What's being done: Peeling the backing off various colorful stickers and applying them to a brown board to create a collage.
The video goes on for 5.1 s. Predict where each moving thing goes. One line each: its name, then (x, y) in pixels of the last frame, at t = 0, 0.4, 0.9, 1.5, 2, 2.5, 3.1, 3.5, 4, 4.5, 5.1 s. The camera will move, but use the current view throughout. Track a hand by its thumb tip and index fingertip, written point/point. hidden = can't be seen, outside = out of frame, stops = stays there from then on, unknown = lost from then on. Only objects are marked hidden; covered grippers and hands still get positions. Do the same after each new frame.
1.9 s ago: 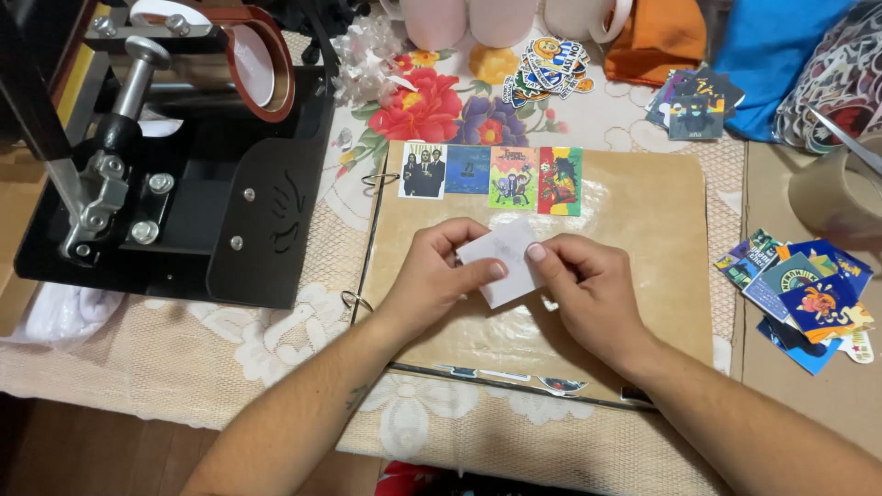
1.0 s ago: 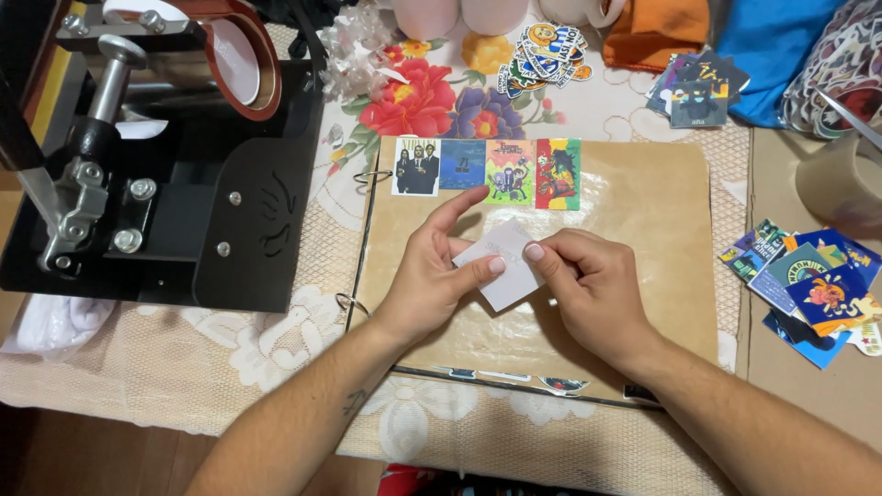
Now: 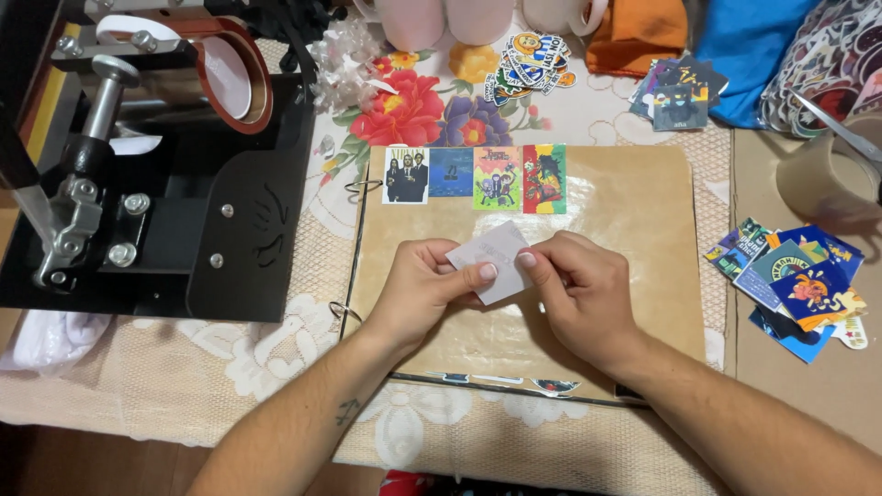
white sticker with rows of colored ovals: (496, 263) (498, 263) (490, 267) (503, 259) (515, 260) (517, 250) (535, 245) (802, 247) (813, 273) stops
left hand: (494, 269)/(485, 271) (492, 266)/(491, 270) (499, 274)/(473, 206) (480, 262)/(462, 187) (451, 253)/(476, 192) (475, 258)/(457, 190) (456, 238)/(464, 195) (465, 246)/(468, 216) (479, 277)/(511, 242) (459, 256)/(499, 220) (529, 340)/(539, 310)
right hand: (525, 247)/(521, 269) (530, 244)/(523, 266) (518, 256)/(514, 275) (531, 241)/(527, 264) (543, 238)/(540, 272) (561, 226)/(551, 265) (578, 218)/(568, 257) (798, 263)/(797, 256) (545, 352)/(556, 313) (596, 208)/(563, 192) (543, 192)/(551, 181)

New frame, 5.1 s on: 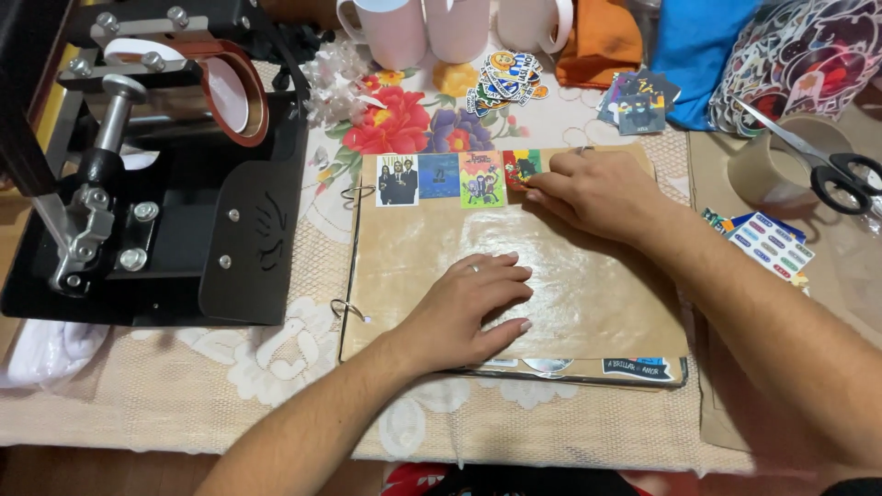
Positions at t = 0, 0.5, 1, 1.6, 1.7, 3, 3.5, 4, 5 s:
red, yellow and green reggae sticker: (524, 174) (541, 151) (565, 115) (495, 221) (499, 216) (508, 255) stops
left hand: (526, 324)/(533, 296) (525, 324)/(532, 295) (525, 329)/(532, 298) (469, 240)/(479, 238) (475, 246)/(485, 239) (502, 258)/(513, 257) (508, 287)/(492, 272) (492, 256)/(496, 269) (489, 248)/(473, 207)
right hand: (531, 190)/(537, 181) (555, 129)/(563, 141) (604, 92)/(614, 122) (533, 231)/(522, 245) (540, 227)/(526, 240) (522, 239)/(526, 273) (518, 245)/(528, 277) (520, 241)/(532, 275) (502, 284)/(534, 296)

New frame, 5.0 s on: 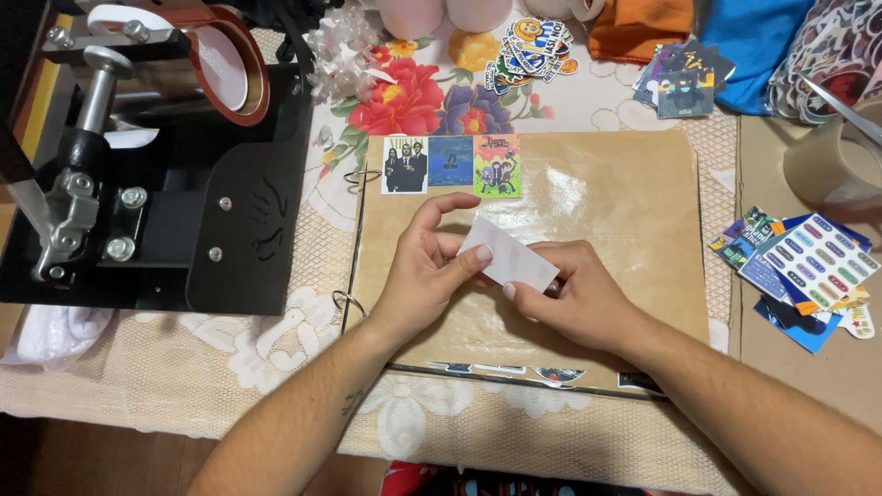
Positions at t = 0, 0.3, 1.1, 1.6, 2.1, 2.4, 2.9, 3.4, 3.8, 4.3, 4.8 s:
red, yellow and green reggae sticker: (509, 256) (511, 267) (515, 276) (514, 268) (502, 257) (509, 255) (822, 261) (829, 268) stops
left hand: (491, 250)/(477, 203) (506, 286)/(478, 196) (501, 280)/(476, 190) (513, 302)/(486, 189) (488, 258)/(470, 184) (468, 231)/(471, 186) (488, 255)/(476, 213) (511, 281)/(508, 248) (495, 253)/(494, 221) (529, 311)/(538, 278) (529, 310)/(538, 278)
right hand: (505, 289)/(539, 304) (506, 295)/(540, 314) (522, 303)/(544, 317) (523, 284)/(560, 300) (504, 276)/(525, 301) (507, 271)/(529, 296) (867, 291)/(852, 292) (503, 302)/(500, 263) (571, 203)/(539, 181) (509, 210)/(500, 158) (512, 136)/(525, 134)

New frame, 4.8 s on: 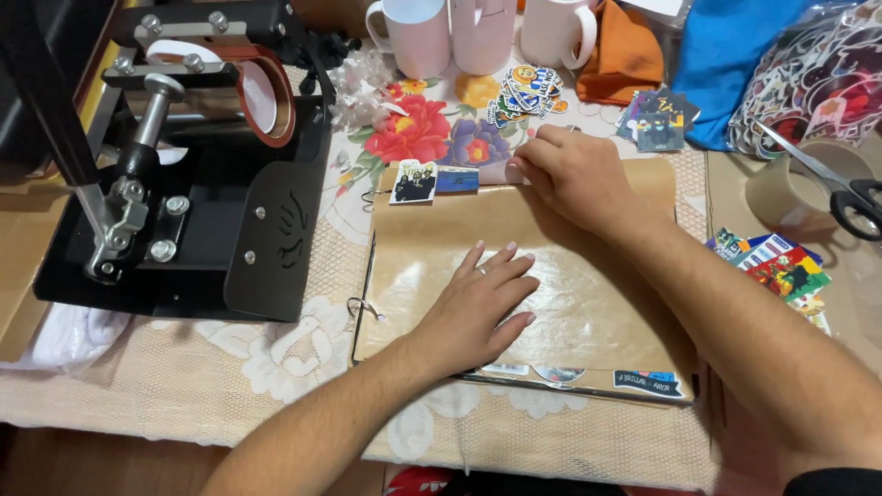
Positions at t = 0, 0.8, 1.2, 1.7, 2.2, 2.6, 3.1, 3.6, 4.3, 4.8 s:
pink and lime green cartoon sticker: (502, 174) (542, 101) (523, 208) (530, 273) (533, 287) (536, 291) (532, 298) (534, 296) (522, 255) (515, 285)
left hand: (531, 316)/(539, 287) (531, 324)/(535, 298) (485, 250)/(490, 212) (511, 269)/(519, 265) (518, 293)/(531, 291) (515, 303)/(531, 297) (503, 302)/(514, 298) (503, 291)/(508, 280) (509, 268)/(500, 267) (536, 295)/(521, 284)
right hand: (515, 161)/(526, 160) (576, 91)/(576, 104) (565, 192)/(568, 206) (554, 270)/(557, 261) (579, 293)/(590, 303) (587, 305)/(581, 307) (592, 309)/(576, 312) (579, 311)/(578, 316) (590, 239)/(571, 211) (532, 286)/(536, 303)

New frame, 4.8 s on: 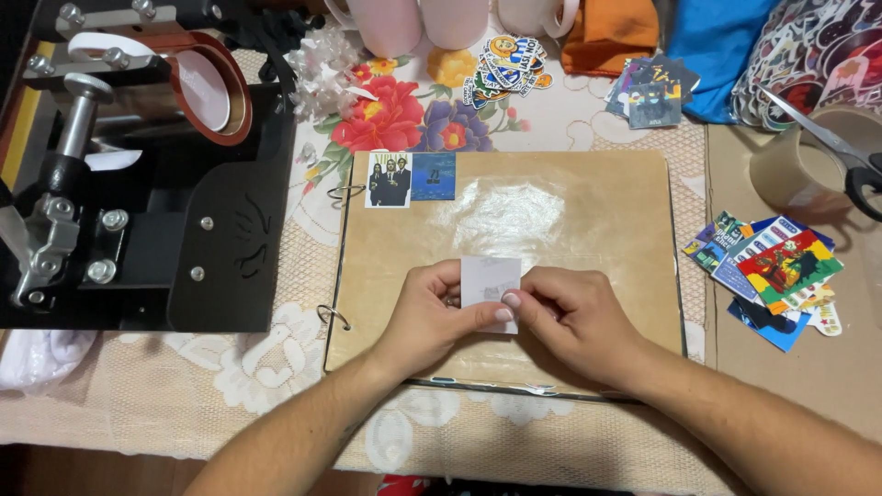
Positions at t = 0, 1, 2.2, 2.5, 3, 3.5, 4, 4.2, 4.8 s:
pink and lime green cartoon sticker: (491, 293) (503, 310) (522, 300) (517, 296) (519, 291) (526, 290) (641, 259) (787, 262) (793, 267)
left hand: (513, 306)/(498, 291) (506, 311)/(513, 308) (490, 307)/(504, 238) (498, 312)/(489, 243) (481, 285)/(482, 269) (452, 253)/(460, 242) (466, 260)/(457, 222) (472, 264)/(461, 269) (506, 320)/(519, 306)
right hand: (509, 295)/(515, 312) (518, 306)/(532, 335) (541, 294)/(558, 319) (536, 294)/(547, 310) (549, 294)/(544, 295) (556, 301)/(552, 299) (666, 287)/(657, 275) (796, 297)/(795, 283) (500, 246)/(474, 285)

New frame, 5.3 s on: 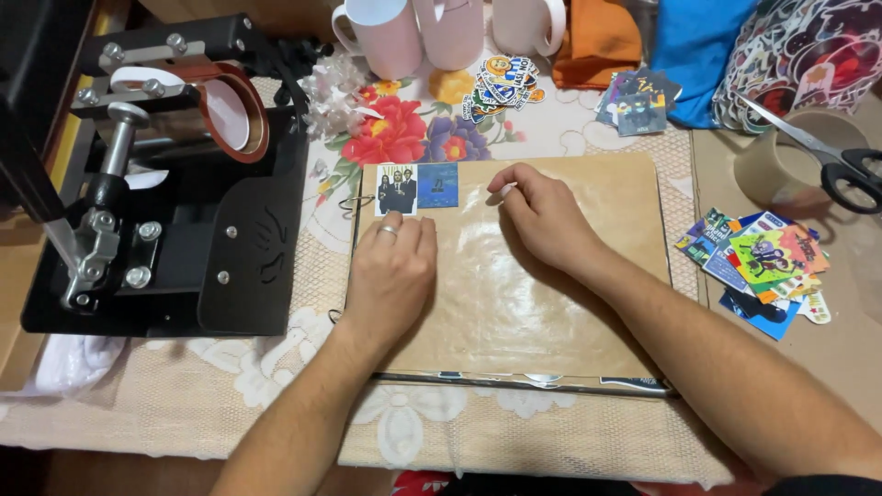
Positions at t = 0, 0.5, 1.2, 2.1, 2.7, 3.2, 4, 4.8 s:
blue square sticker: (438, 185) (441, 178) (442, 171) (485, 241) (464, 231) (466, 228) (471, 229) (497, 206)
left hand: (424, 236)/(426, 226) (443, 205)/(442, 204) (435, 194)/(427, 194) (468, 225)/(469, 232) (481, 236)/(461, 201) (466, 227)/(440, 157) (475, 234)/(443, 166) (445, 217)/(432, 154)
right hand: (509, 189)/(493, 187) (514, 193)/(497, 172) (475, 231)/(468, 209) (491, 209)/(487, 233) (487, 219)/(493, 236) (490, 215)/(491, 232) (491, 216)/(496, 236) (518, 187)/(519, 213)

